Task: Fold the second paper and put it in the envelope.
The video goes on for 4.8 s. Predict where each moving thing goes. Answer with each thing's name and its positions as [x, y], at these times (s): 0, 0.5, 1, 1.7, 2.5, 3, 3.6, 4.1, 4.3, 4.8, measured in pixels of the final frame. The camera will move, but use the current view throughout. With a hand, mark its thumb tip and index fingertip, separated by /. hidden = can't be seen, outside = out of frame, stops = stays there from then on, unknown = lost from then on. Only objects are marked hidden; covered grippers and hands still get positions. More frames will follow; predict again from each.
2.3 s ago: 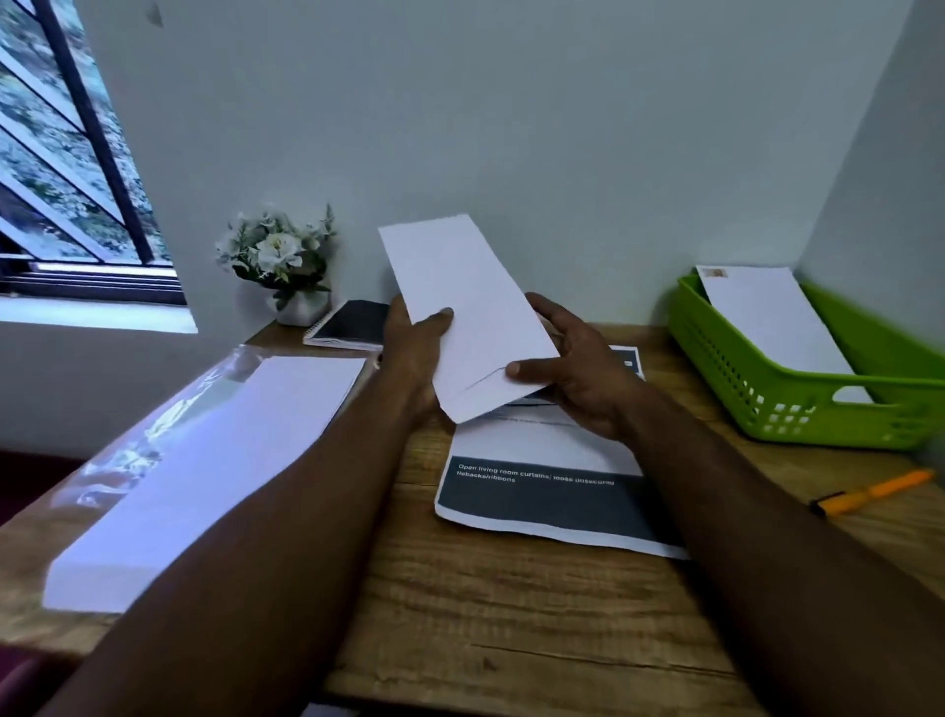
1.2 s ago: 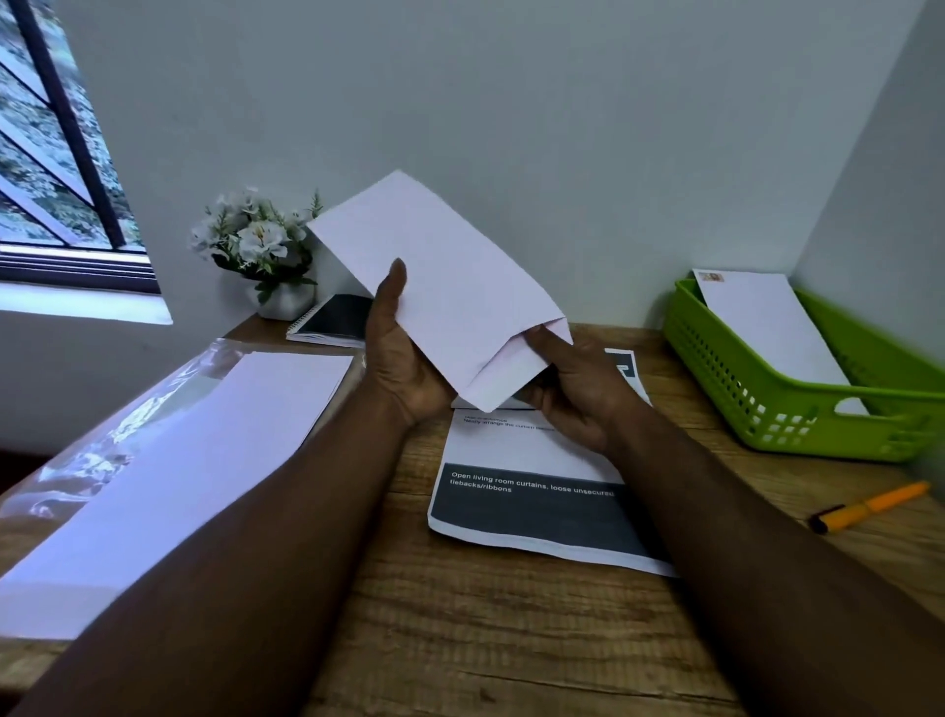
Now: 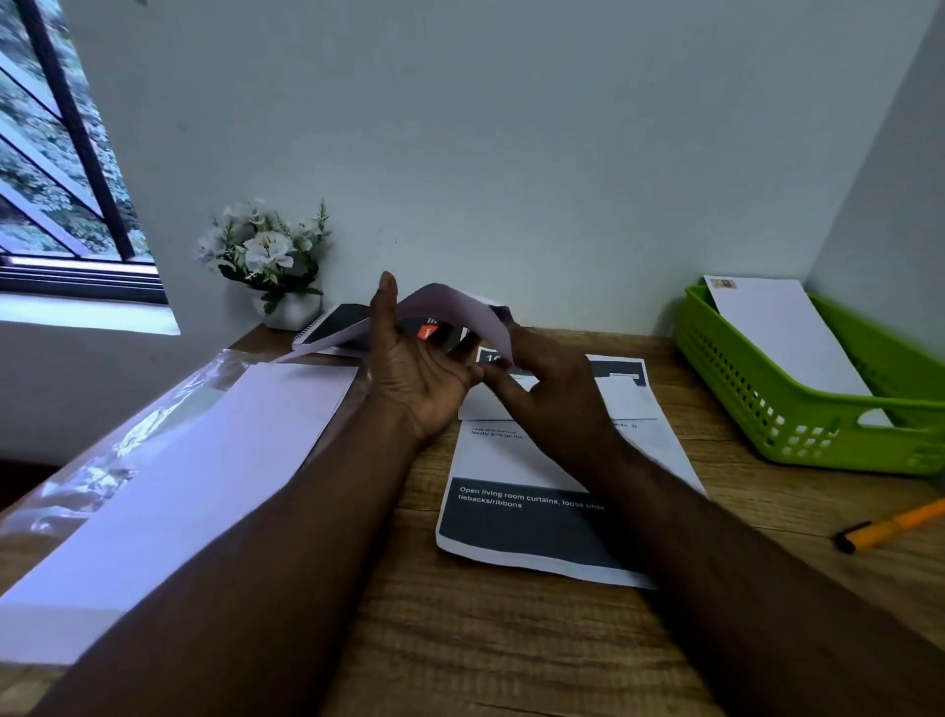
white envelope: [421, 306] [379, 330] [395, 327] [386, 323] [384, 327] [377, 327] [379, 324] [372, 323] [382, 326] [367, 326]
folded printed paper: [613, 396] [613, 396] [613, 396] [543, 401] [628, 364] [606, 374] [549, 405] [515, 405] [503, 398] [493, 379]
left hand: [404, 272]/[460, 289] [283, 270]/[345, 280] [324, 269]/[404, 277] [331, 278]/[386, 282] [323, 284]/[377, 290] [316, 284]/[370, 291] [309, 283]/[387, 290] [306, 285]/[383, 290] [326, 284]/[401, 293] [311, 285]/[379, 289]
right hand: [484, 361]/[483, 328] [482, 394]/[463, 372] [431, 487]/[424, 361] [530, 385]/[533, 359] [582, 324]/[580, 327] [566, 351]/[566, 352] [538, 358]/[537, 356] [548, 401]/[541, 382] [508, 386]/[528, 303] [551, 384]/[540, 384]

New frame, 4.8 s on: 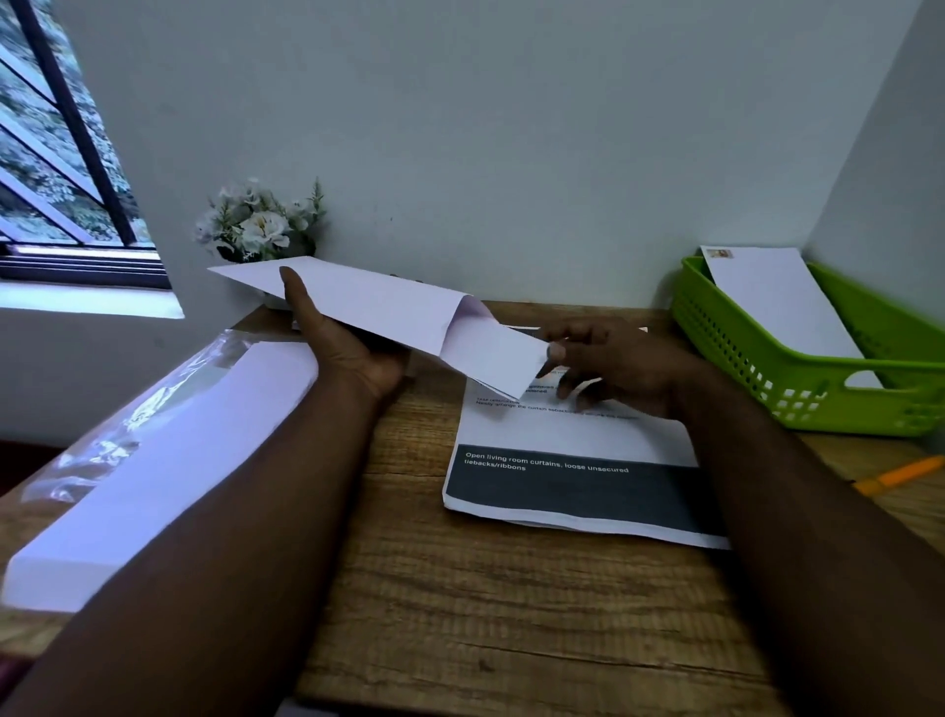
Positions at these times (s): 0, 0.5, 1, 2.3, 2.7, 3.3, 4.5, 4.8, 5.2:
white envelope: [362, 302] [423, 315] [501, 347] [500, 369] [508, 376] [509, 371] [520, 365] [525, 344] [599, 256]
left hand: [305, 261]/[373, 265] [367, 263]/[449, 279] [488, 309]/[487, 306] [493, 404]/[492, 404] [490, 439]/[486, 422] [518, 443]/[525, 432] [528, 434]/[527, 429] [537, 402]/[536, 395] [482, 245]/[490, 215]
right hand: [541, 353]/[532, 354] [495, 343]/[509, 285] [485, 454]/[465, 378] [508, 442]/[503, 424] [516, 446]/[556, 427] [534, 428]/[548, 439] [562, 441]/[555, 433] [546, 391]/[569, 402] [626, 300]/[657, 267]

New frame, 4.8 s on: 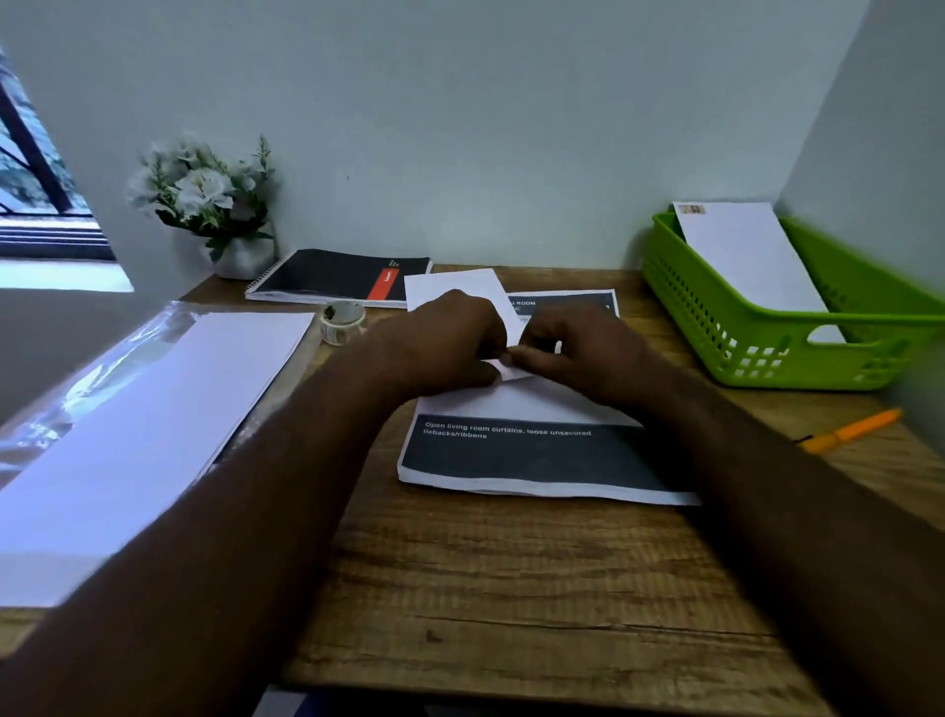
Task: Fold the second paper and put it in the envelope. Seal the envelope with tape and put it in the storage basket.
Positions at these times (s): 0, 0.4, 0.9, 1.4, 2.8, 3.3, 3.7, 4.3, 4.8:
white envelope: [470, 303] [539, 198] [501, 342] [482, 348] [471, 351] stops
roll of stamp-patterned tape: [343, 322] hidden hidden hidden [489, 336] [506, 327] [502, 348] [493, 367] [494, 356]
left hand: [497, 366]/[497, 360] [430, 198]/[436, 163] [406, 339]/[388, 291] [381, 319]/[357, 291] [492, 307]/[477, 276] [516, 336]/[535, 288] [511, 351]/[530, 314] [523, 334]/[517, 340] [518, 333]/[523, 324]
right hand: [506, 355]/[531, 366] [588, 258]/[623, 222] [601, 322]/[618, 268] [541, 345]/[548, 306] [503, 330]/[504, 315] [522, 304]/[530, 305] [525, 300]/[540, 300] [526, 313]/[532, 296] [527, 310]/[538, 277]

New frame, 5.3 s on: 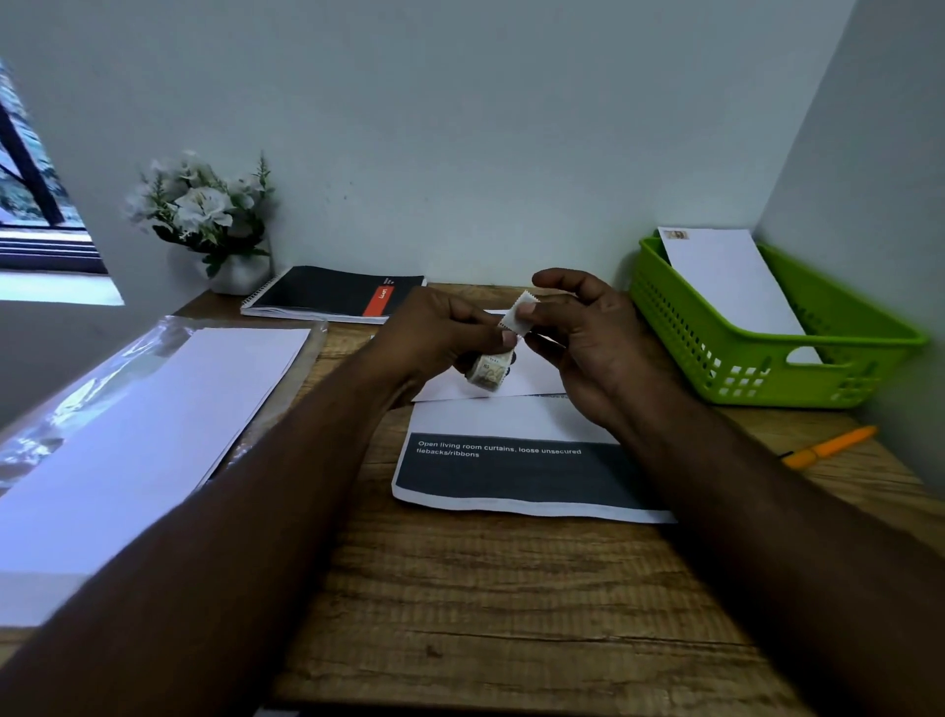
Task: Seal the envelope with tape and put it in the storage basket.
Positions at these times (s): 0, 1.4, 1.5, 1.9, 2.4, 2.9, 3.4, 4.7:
roll of stamp-patterned tape: [487, 370] [430, 340] [413, 326] [392, 332] [366, 339] [341, 347] stops
stamp-like piece of tape: [518, 312] [554, 279] [544, 291] [495, 343] [496, 338] [505, 332] [513, 360] [600, 348]
left hand: [510, 341]/[509, 336] [446, 324]/[446, 304] [424, 327]/[428, 297] [366, 333]/[360, 333] [398, 307]/[386, 291] [494, 321]/[492, 333] [511, 350]/[504, 351] [587, 381]/[562, 369]
right hand: [518, 307]/[533, 281] [553, 279]/[568, 279] [544, 289]/[554, 291] [496, 345]/[520, 321] [500, 336]/[538, 342] [507, 343]/[533, 343] [521, 359]/[544, 338] [606, 357]/[633, 322]

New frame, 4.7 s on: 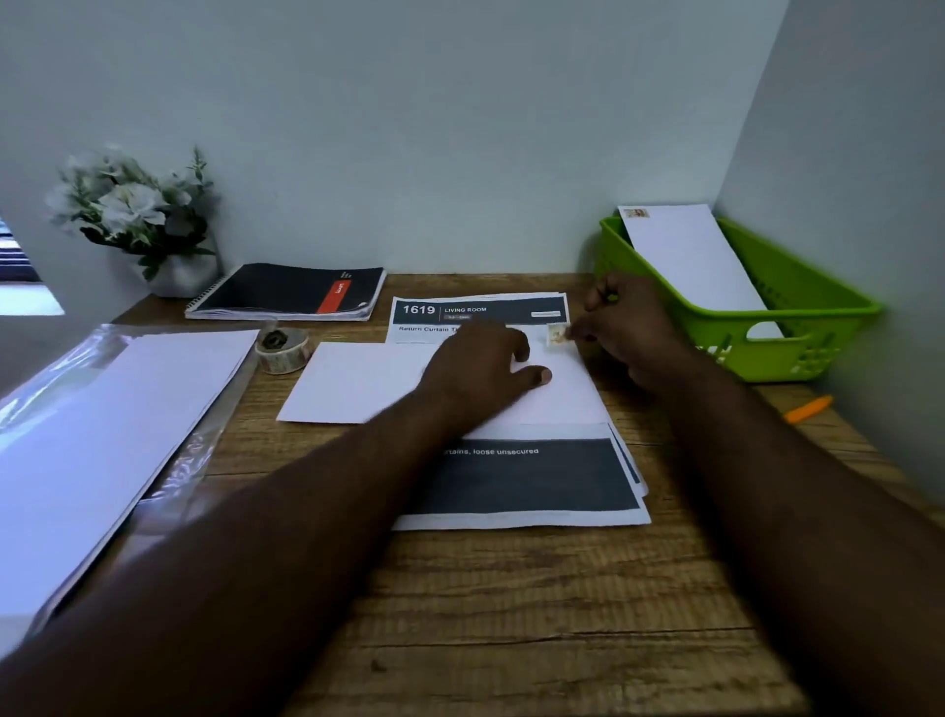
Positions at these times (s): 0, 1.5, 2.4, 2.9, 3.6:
white envelope: [428, 380] [428, 380] [428, 380] [428, 380] [425, 353]
stamp-like piece of tape: [560, 334] [557, 347] [558, 354] [557, 351] [554, 299]
left hand: [547, 369]/[524, 357] [546, 366]/[559, 347] [543, 364]/[547, 340] [542, 363]/[511, 321] [525, 322]/[498, 275]
right hand: [567, 342]/[591, 305] [567, 356]/[568, 333] [565, 358]/[578, 354] [548, 356]/[556, 338] [552, 325]/[555, 280]

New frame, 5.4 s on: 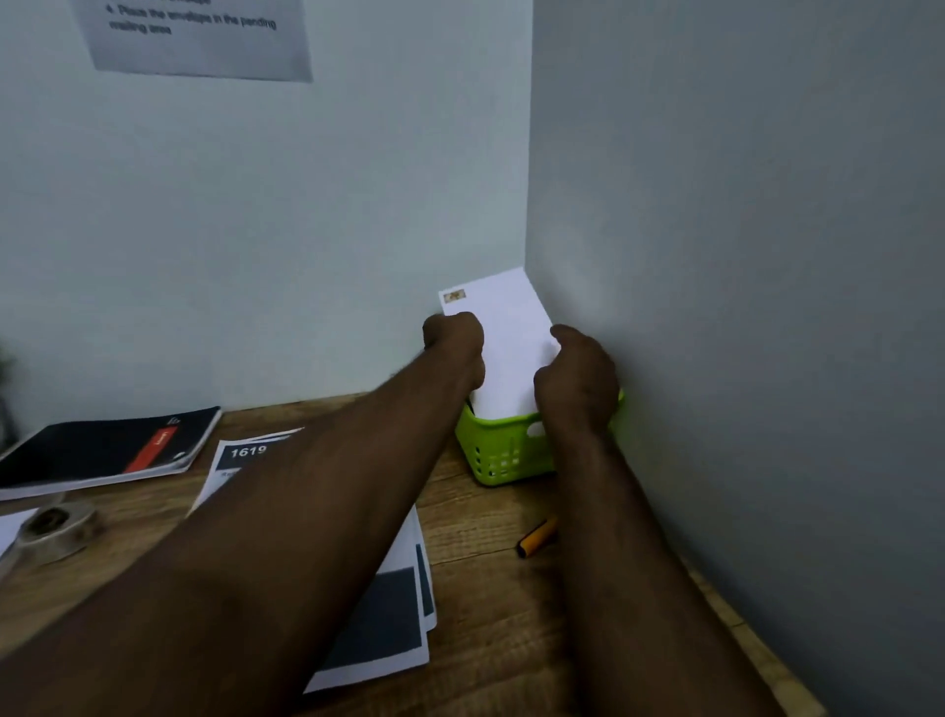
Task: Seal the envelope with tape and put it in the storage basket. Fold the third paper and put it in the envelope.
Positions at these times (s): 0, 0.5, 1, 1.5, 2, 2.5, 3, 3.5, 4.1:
white envelope: [505, 340] [506, 369] stops
stamp-like piece of tape: [453, 296] [453, 330] stops
printed sheet numbered 1619: [391, 554] [391, 554] [391, 554] [335, 522] [363, 532] [352, 538] [344, 523] [356, 530] [364, 525]
right hand: [563, 362]/[559, 325] [558, 377]/[561, 367] [536, 348]/[539, 344] [306, 470]/[307, 465] [286, 521]/[294, 498] [292, 510]/[293, 491] [342, 447]/[317, 430] [312, 485]/[304, 473] [352, 474]/[360, 462]

